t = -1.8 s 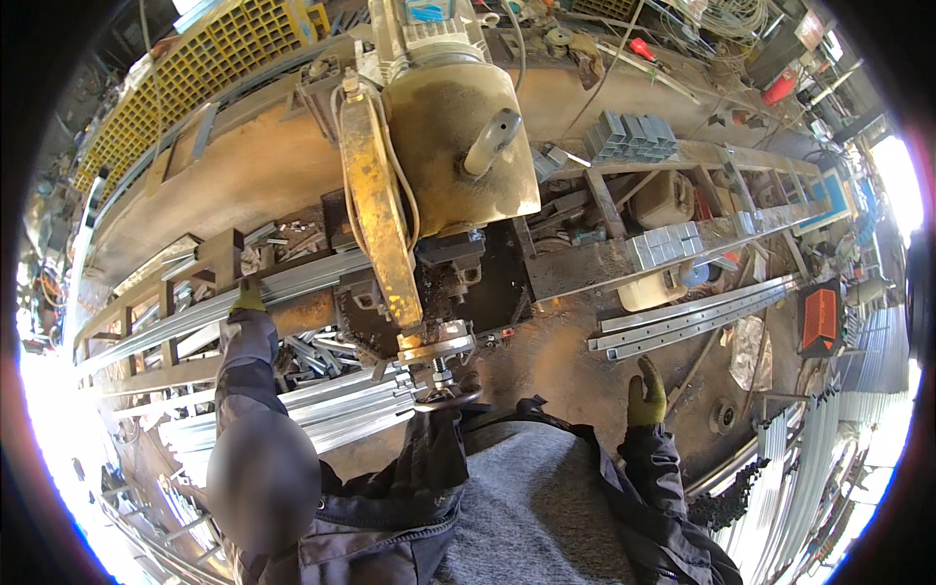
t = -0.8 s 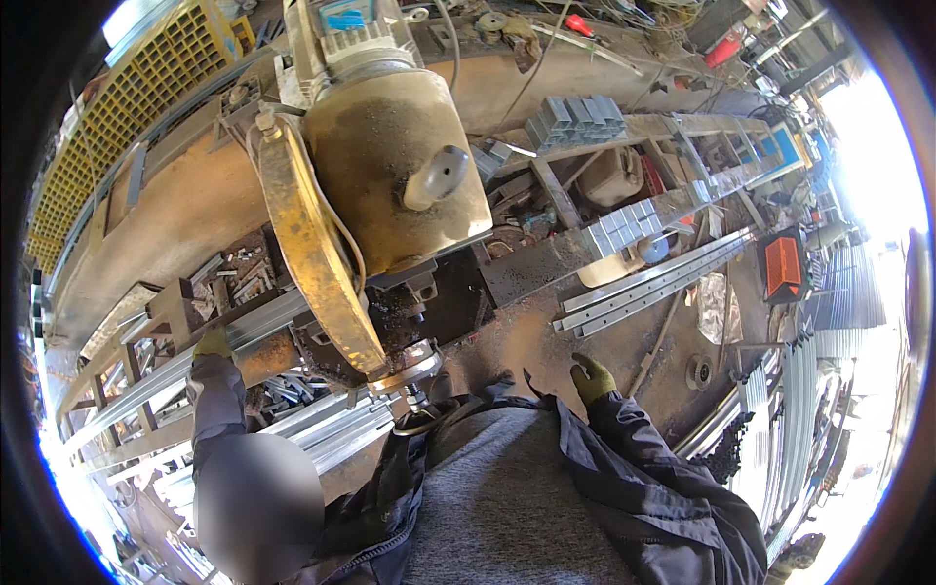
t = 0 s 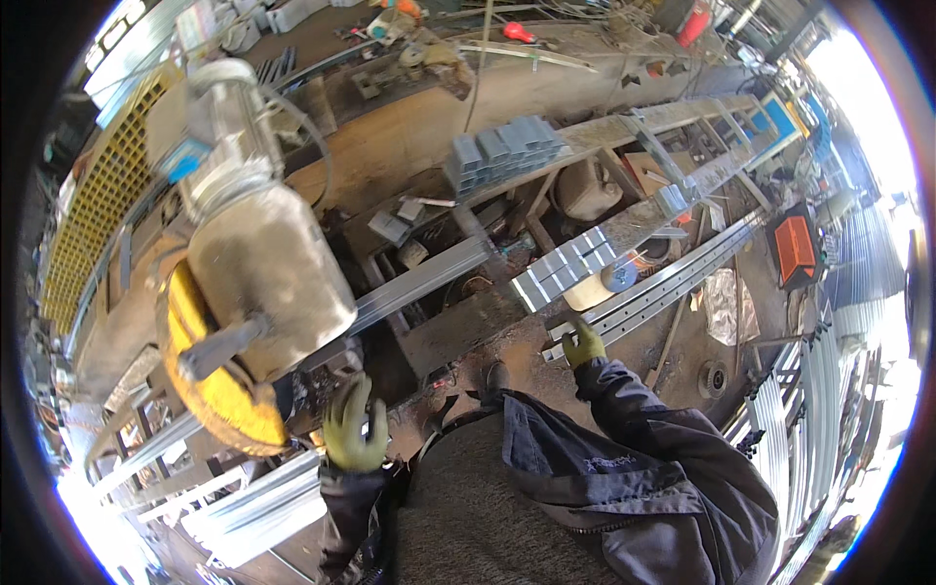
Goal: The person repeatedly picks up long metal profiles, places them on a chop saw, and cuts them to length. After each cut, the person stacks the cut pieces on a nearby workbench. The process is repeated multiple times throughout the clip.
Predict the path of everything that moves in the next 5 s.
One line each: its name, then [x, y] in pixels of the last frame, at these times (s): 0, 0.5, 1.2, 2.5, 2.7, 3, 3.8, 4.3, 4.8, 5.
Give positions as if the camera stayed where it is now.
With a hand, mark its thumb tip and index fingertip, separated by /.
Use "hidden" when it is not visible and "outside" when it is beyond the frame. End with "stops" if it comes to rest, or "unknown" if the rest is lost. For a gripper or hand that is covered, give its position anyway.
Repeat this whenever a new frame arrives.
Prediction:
bundle of long galvanized metal profiles: [329, 336] [340, 321] [386, 298] [480, 236] [526, 228] [533, 228] [291, 371] stops
saw vise handwheel: [369, 477] [369, 477] [369, 477] [369, 477] [369, 477] [369, 477] [369, 477] [369, 477] [373, 456] [387, 451]
left hand: [374, 406]/[364, 382] [398, 319]/[382, 282] [541, 241]/[532, 202] [570, 225]/[564, 185] [568, 208]/[554, 196] [572, 208]/[555, 196] [534, 255]/[529, 214] [349, 487]/[343, 481] [408, 463]/[399, 461] [423, 438]/[414, 442]
right hand: [565, 336]/[568, 319] [617, 275]/[622, 248] [616, 278]/[621, 248] [612, 283]/[617, 251] [612, 283]/[617, 252] [610, 284]/[619, 251] [607, 282]/[623, 248] [577, 281]/[576, 249] [474, 359]/[455, 337] [474, 359]/[457, 335]

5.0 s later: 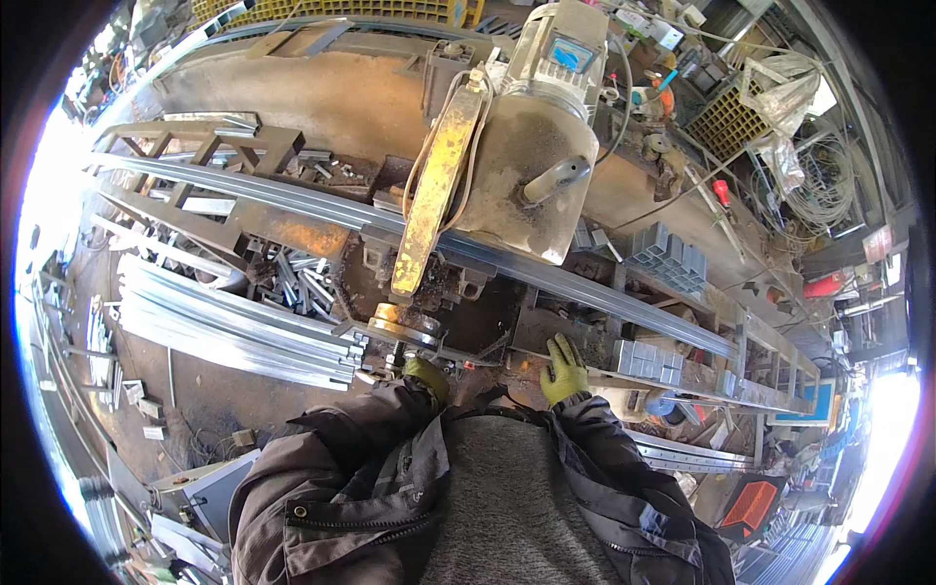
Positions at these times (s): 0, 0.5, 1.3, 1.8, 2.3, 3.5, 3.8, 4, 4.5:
left hand: [438, 391]/[425, 387] [442, 382]/[432, 373] [437, 373]/[429, 371] [430, 361]/[420, 356] [421, 355]/[410, 351] stops

